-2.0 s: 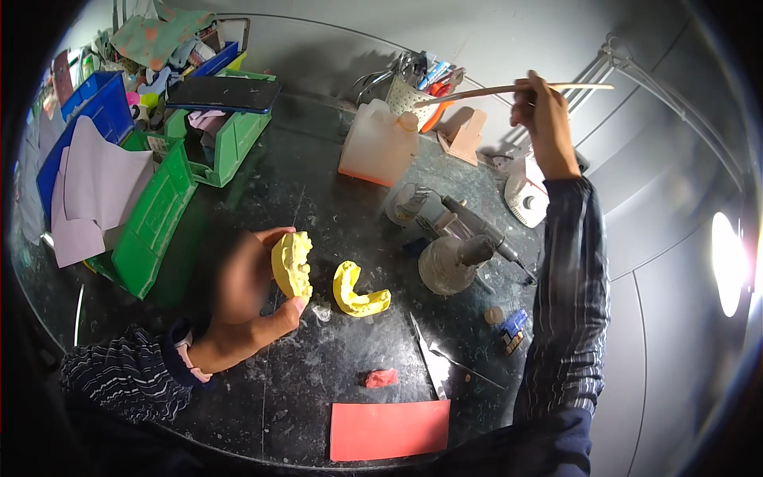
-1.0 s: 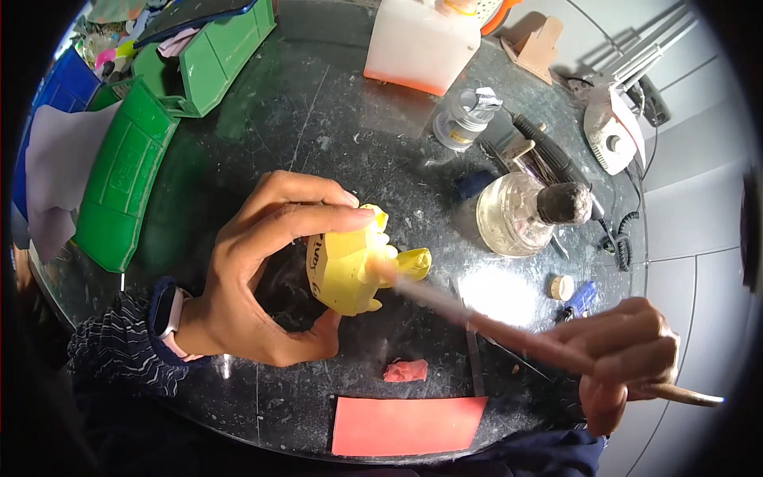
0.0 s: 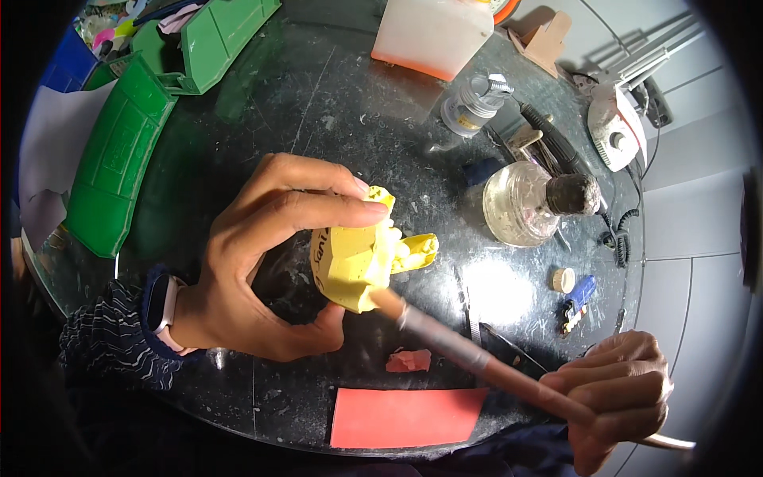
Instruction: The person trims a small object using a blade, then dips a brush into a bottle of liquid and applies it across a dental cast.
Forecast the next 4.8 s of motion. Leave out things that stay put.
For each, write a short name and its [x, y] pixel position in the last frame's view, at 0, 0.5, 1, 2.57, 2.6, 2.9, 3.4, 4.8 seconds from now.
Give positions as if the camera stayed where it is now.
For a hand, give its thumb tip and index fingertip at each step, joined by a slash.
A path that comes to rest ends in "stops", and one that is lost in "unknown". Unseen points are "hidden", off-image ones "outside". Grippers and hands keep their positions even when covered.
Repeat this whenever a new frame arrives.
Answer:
long wooden-handled paintbrush: [531, 389] [534, 386] [535, 386] [511, 392] [513, 379] [526, 351] [539, 375] [495, 379]
left hand: [326, 299]/[367, 211] [332, 295]/[365, 210] [320, 297]/[357, 206] [330, 318]/[374, 194] [331, 318]/[374, 198] [334, 312]/[363, 206] [335, 301]/[370, 241] [355, 357]/[358, 189]
right hand: [558, 469]/[576, 426] [556, 458]/[580, 426] [578, 389]/[582, 387] [546, 458]/[555, 431] [541, 457]/[551, 429] [558, 433]/[576, 408] [603, 418]/[612, 389] [547, 409]/[544, 414]

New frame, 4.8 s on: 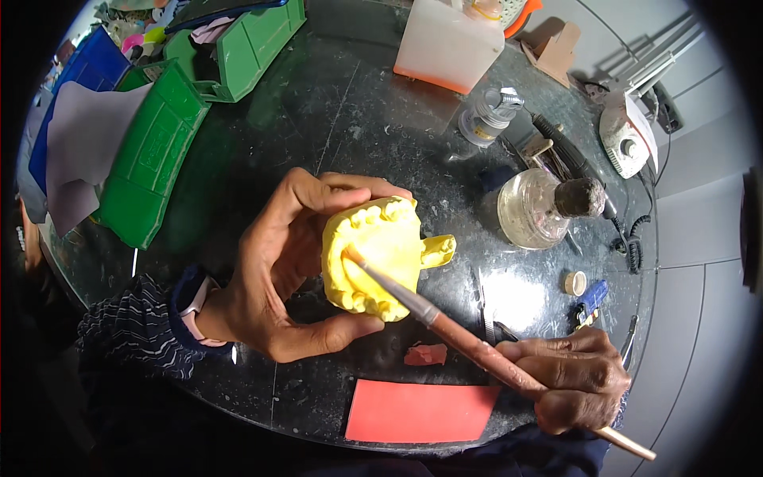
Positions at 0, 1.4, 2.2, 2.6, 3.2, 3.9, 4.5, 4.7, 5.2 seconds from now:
yellow upper dental cast: [372, 256] [365, 261] [362, 255] [358, 250] [363, 251] [369, 256] [372, 285] [374, 309] [374, 303]
long wooden-handled paintbrush: [496, 363] [477, 374] [530, 335] [487, 337] [489, 351] [496, 368] [538, 355] [564, 336] [569, 330]
left hand: [366, 338]/[370, 188] [356, 331]/[349, 204] [355, 336]/[342, 204] [356, 327]/[336, 195] [357, 325]/[343, 201] [369, 323]/[347, 210] [364, 330]/[347, 252] [370, 346]/[354, 288] [363, 332]/[351, 282]
right hand: [545, 389]/[544, 399] [496, 410]/[499, 389] [534, 395]/[546, 367] [508, 390]/[517, 376] [506, 374]/[510, 369] [544, 404]/[535, 398] [561, 391]/[558, 348] [653, 341]/[613, 317] [616, 339]/[597, 305]

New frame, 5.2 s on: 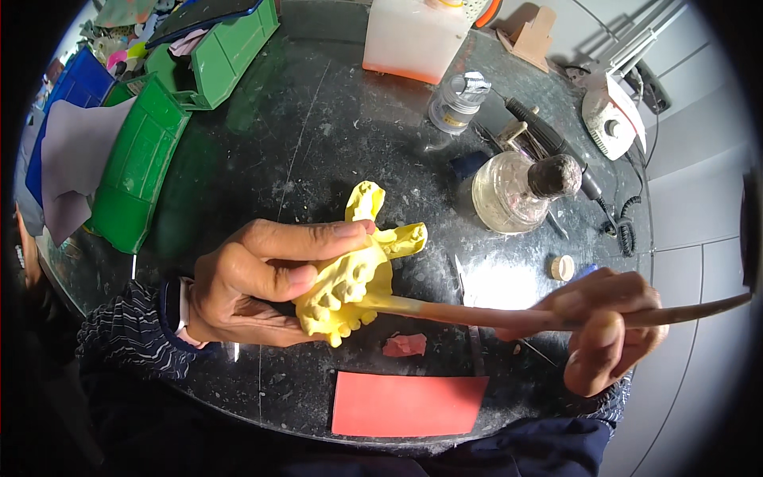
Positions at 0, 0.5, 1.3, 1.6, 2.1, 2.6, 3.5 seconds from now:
yellow upper dental cast: [346, 295] [343, 310] [349, 257] [331, 245] [307, 229] [315, 235] [314, 268]
long wooden-handled paintbrush: [551, 320] [545, 347] [513, 398] [488, 394] [426, 379] [438, 368] [527, 369]
left hand: [340, 325]/[314, 272] [314, 325]/[320, 304] [356, 319]/[309, 227] [347, 305]/[289, 210] [331, 284]/[281, 193] [337, 287]/[298, 205] [338, 322]/[271, 234]
right hand: [603, 329]/[583, 291] [619, 341]/[591, 317] [542, 457]/[553, 420] [536, 470]/[553, 432] [471, 433]/[477, 427] [483, 426]/[482, 428] [562, 408]/[557, 365]

